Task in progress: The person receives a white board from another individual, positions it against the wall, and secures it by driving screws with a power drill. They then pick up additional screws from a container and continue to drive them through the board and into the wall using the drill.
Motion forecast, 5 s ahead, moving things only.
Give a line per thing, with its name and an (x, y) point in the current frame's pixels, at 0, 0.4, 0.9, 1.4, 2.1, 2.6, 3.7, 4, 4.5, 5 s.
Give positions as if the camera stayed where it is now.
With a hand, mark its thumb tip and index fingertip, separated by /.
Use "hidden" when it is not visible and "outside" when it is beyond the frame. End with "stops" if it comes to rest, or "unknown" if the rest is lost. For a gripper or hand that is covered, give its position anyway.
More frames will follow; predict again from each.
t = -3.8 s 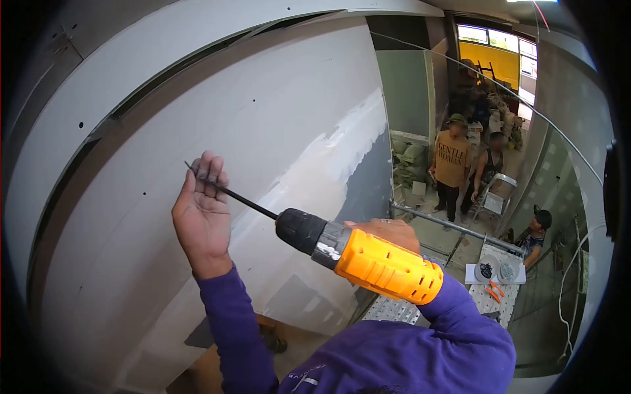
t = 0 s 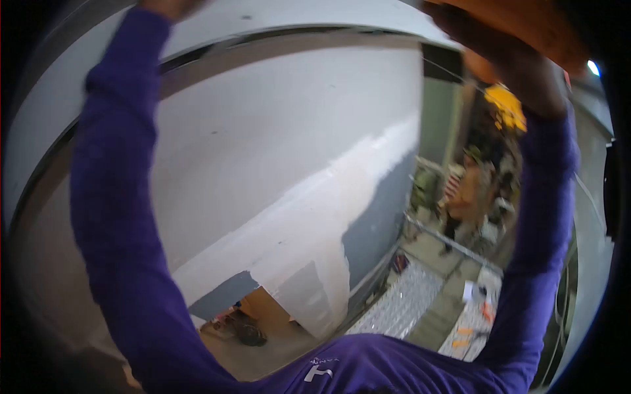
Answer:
yellow cordless drill: (513, 34) (432, 294) (440, 370) (446, 357) (449, 335) (459, 330) (450, 354) (449, 359) (459, 352) (454, 299)
handful of black screws: hidden hidden hidden hidden hidden hidden (485, 286) (491, 275) (448, 272) (373, 285)
left hand: outside (331, 250)/(333, 238) (372, 328)/(370, 327) (466, 289)/(470, 285) (482, 291)/(480, 292) (482, 292)/(481, 294) (489, 283)/(489, 284) (493, 271)/(495, 273) (452, 267)/(456, 270) (378, 278)/(384, 278)
right hand: (436, 38)/outside (421, 310)/(433, 297) (431, 373)/(438, 371) (442, 358)/(448, 356) (445, 329)/(446, 336) (455, 324)/(456, 331) (446, 350)/(447, 356) (445, 358)/(448, 360) (452, 354)/(456, 349) (444, 308)/(447, 301)

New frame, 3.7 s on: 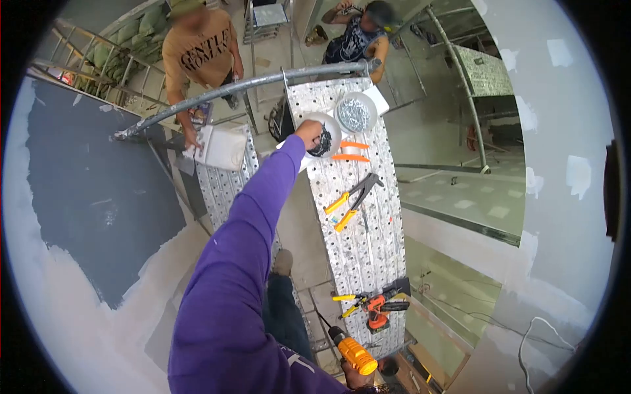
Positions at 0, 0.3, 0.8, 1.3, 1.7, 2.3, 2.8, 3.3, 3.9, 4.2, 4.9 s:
yellow cordless drill: (353, 353) (357, 362) (363, 378) outside outside outside hidden outside hidden hidden hidden
handful of black screws: (317, 140) (316, 139) (226, 314) outside outside outside outside hidden hidden hidden hidden
left hand: (321, 128)/(322, 130) (316, 130)/(324, 126) (222, 307)/(233, 301) outside/(197, 393) outside outside unknown
right hand: (344, 362)/(351, 355) (350, 369)/(356, 361) (355, 384)/(357, 377) outside outside outside unknown

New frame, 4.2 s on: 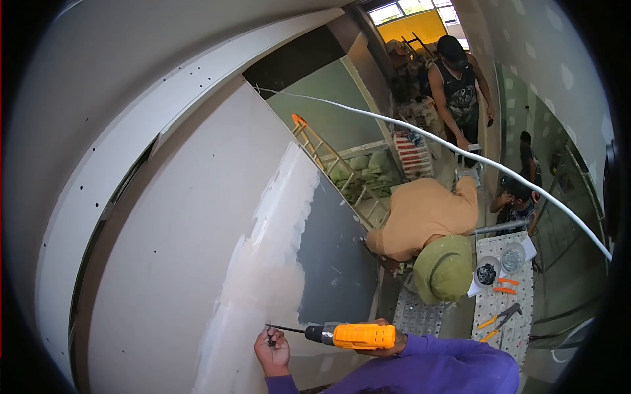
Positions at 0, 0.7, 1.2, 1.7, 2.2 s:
yellow cordless drill: (356, 337) (352, 343) (362, 332) (356, 293) (321, 307)
handful of black screws: (271, 342) (267, 345) (279, 342) (273, 349) (287, 361)
single black screw: (268, 326) (264, 332) (265, 326) (180, 251) (178, 248)
left hand: (256, 327)/(265, 325) (257, 329)/(262, 332) (264, 327)/(271, 322) (264, 344)/(264, 341) (276, 350)/(279, 353)
right hand: (356, 351)/(346, 336) (351, 358)/(343, 344) (353, 344)/(345, 335) (333, 317)/(329, 289) (299, 328)/(290, 312)

